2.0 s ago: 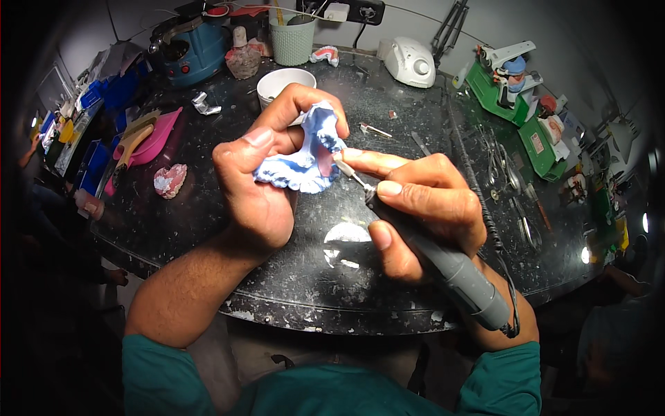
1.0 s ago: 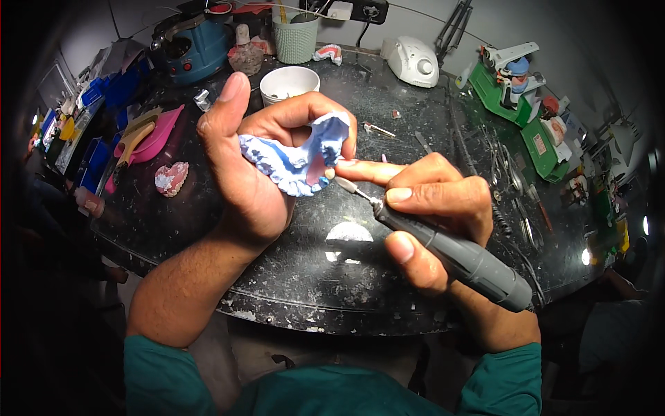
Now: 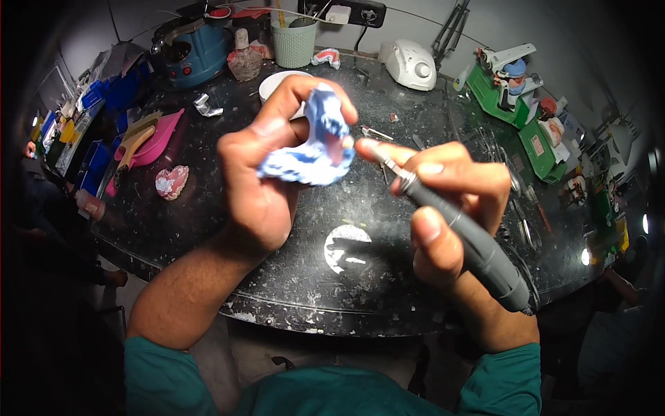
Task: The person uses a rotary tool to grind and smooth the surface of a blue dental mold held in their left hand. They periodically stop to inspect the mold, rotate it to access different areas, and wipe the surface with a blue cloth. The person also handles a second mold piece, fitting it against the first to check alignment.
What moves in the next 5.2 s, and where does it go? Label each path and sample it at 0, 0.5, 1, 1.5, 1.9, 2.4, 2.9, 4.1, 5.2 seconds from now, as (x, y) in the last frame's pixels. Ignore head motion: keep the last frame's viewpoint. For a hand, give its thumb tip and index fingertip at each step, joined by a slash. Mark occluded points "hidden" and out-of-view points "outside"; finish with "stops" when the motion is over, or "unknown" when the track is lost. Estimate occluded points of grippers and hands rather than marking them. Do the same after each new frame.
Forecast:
blue lower dental mold with pink partial denture: (317, 151) (360, 144) (361, 149) (355, 148) (350, 148) stops
gray rotary tool handpiece: (465, 234) (457, 252) (455, 250) (455, 250) (455, 251) (457, 251) hidden (452, 249) (453, 252)
left hand: (250, 106)/(338, 113) (376, 168)/(369, 113) (374, 168)/(364, 114) (376, 171)/(367, 112) (376, 165)/(365, 109) stops
right hand: (408, 224)/(435, 169) (395, 234)/(435, 181) (389, 228)/(432, 176) (389, 230)/(432, 179) stops

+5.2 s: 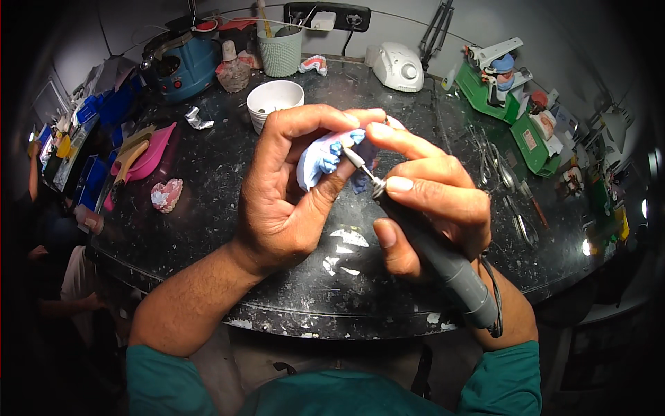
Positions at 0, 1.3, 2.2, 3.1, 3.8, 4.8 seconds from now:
blue lower dental mold with pink partial denture: (327, 155) (327, 157) (325, 157) (334, 129) (324, 115) (398, 118)
blue upper dental mold: hidden hidden hidden (325, 170) (325, 170) (338, 115)
gray rotary tool handpiece: (436, 253) (440, 255) (437, 255) (454, 127) hidden hidden
left hand: (355, 169)/(345, 119) (351, 169)/(347, 124) (349, 170)/(344, 124) (315, 111)/(319, 105) (316, 117)/(327, 90) (318, 121)/(340, 108)
right hand: (371, 228)/(402, 183) (368, 217)/(398, 187) (366, 231)/(399, 185) (448, 138)/(453, 152) (418, 118)/(416, 131) (427, 113)/(390, 107)

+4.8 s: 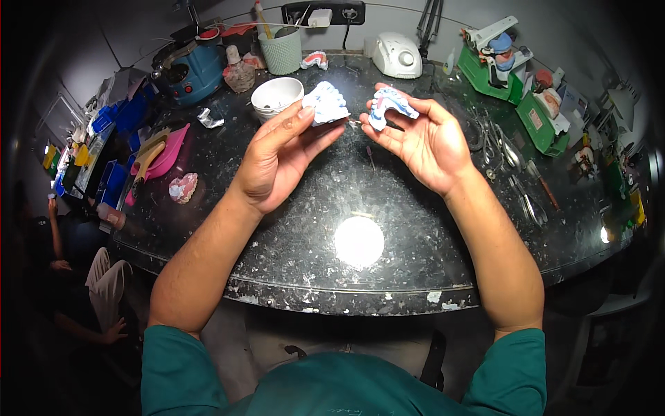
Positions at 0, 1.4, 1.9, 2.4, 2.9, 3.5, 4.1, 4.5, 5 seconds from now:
blue lower dental mold with pink partial denture: (391, 103) (358, 109) (354, 115) (354, 116) (355, 120) (341, 127) (349, 148) (354, 153) (358, 156)
blue upper dental mold: (325, 104) (327, 106) (328, 112) (329, 113) (330, 117) (326, 131) (345, 120) (347, 125) (349, 128)
left hand: (308, 111)/(331, 98) (327, 131)/(325, 74) (335, 140)/(332, 78) (339, 138)/(332, 77) (330, 136)/(333, 80) (352, 147)/(340, 100) (316, 162)/(329, 98) (328, 167)/(330, 105) (339, 178)/(329, 106)
right hand: (418, 96)/(382, 93) (350, 149)/(376, 80) (343, 160)/(364, 90) (347, 161)/(357, 88) (344, 163)/(356, 87) (346, 165)/(339, 96) (353, 174)/(360, 98) (359, 171)/(361, 104) (355, 182)/(367, 108)

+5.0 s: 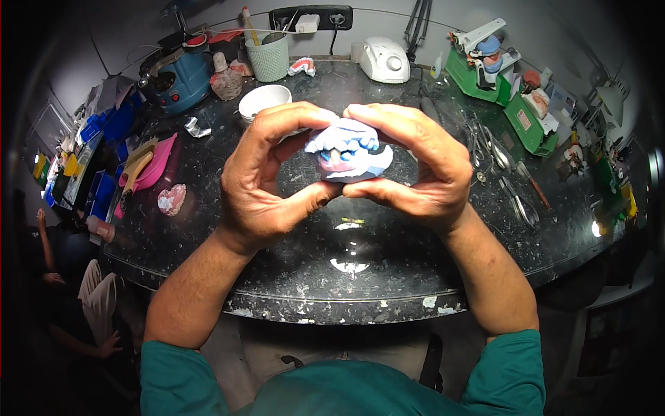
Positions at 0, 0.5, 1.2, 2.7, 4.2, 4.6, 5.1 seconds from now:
blue lower dental mold with pink partial denture: (352, 165) (346, 151) (348, 155) (333, 215) (366, 203) (364, 204) (355, 179)
blue upper dental mold: (343, 137) (339, 127) (341, 129) (337, 154) (371, 160) (370, 158) (339, 145)
left hand: (332, 188)/(322, 114) (338, 181)/(335, 107) (326, 180)/(335, 111) (329, 214)/(276, 85) (343, 217)/(303, 115) (349, 215)/(304, 119) (348, 210)/(290, 95)
right hand: (350, 192)/(361, 116) (354, 170)/(375, 123) (357, 173)/(378, 119) (361, 206)/(388, 109) (356, 227)/(404, 110) (355, 215)/(410, 107) (359, 204)/(326, 153)

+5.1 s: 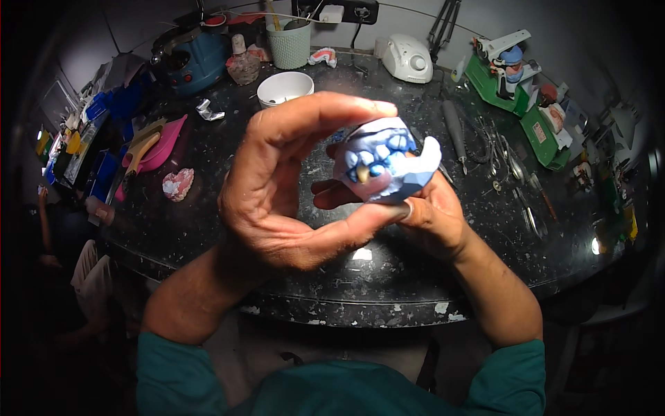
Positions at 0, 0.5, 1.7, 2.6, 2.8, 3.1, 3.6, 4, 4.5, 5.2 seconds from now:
blue lower dental mold with pink partial denture: (393, 180) (401, 194) (395, 168) (390, 171) (386, 166) (404, 159) (424, 186) (425, 188) (411, 241) (407, 254)
blue upper dental mold: (378, 141) (380, 160) (378, 135) (384, 144) (382, 140) (383, 124) (400, 150) (400, 152) (429, 185) (416, 195)
left hand: (381, 212)/(340, 80) (395, 228)/(337, 60) (372, 193)/(359, 80) (372, 198)/(384, 113) (370, 192)/(383, 110) (340, 192)/(358, 96) (343, 208)/(378, 123) (364, 212)/(375, 116) (407, 254)/(358, 127) (383, 284)/(319, 112)
right hand: (394, 207)/(356, 148) (382, 217)/(362, 138) (378, 196)/(462, 130) (381, 191)/(434, 145) (380, 188)/(430, 132) (379, 193)/(442, 115) (387, 208)/(470, 133) (385, 213)/(461, 142) (396, 195)/(500, 113) (397, 184)/(483, 137)

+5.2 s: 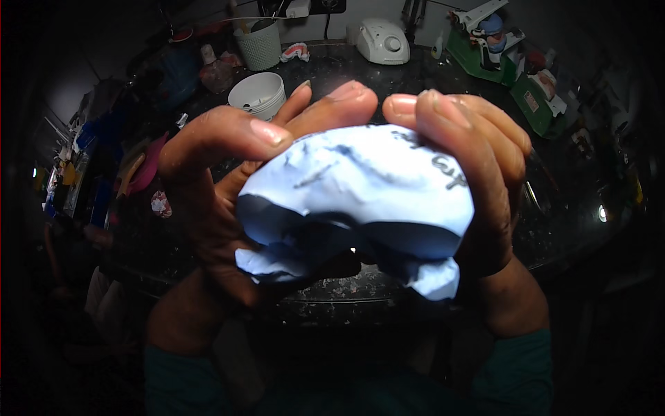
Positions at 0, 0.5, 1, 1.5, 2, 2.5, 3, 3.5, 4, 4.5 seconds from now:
blue lower dental mold with pink partial denture: (351, 260) (350, 251) (344, 250) (359, 269) (358, 267) (355, 227) (386, 246) (386, 257) (382, 262) (383, 271)
blue upper dental mold: (356, 189) (358, 182) (352, 183) (351, 200) (348, 201) (339, 171) (367, 198) (370, 212) (367, 204) (370, 215)
left hand: (327, 295)/(242, 116) (332, 271)/(245, 110) (356, 263)/(296, 106) (323, 254)/(314, 124) (336, 258)/(306, 121) (347, 268)/(284, 132) (371, 279)/(358, 153) (368, 319)/(349, 166) (365, 353)/(339, 159) (349, 359)/(343, 168)
right hand: (351, 177)/(424, 105) (343, 197)/(422, 94) (339, 196)/(423, 110) (338, 199)/(428, 124) (334, 204)/(428, 128) (346, 251)/(349, 134) (340, 277)/(329, 209) (341, 279)/(327, 186) (329, 280)/(346, 191) (335, 286)/(350, 187)

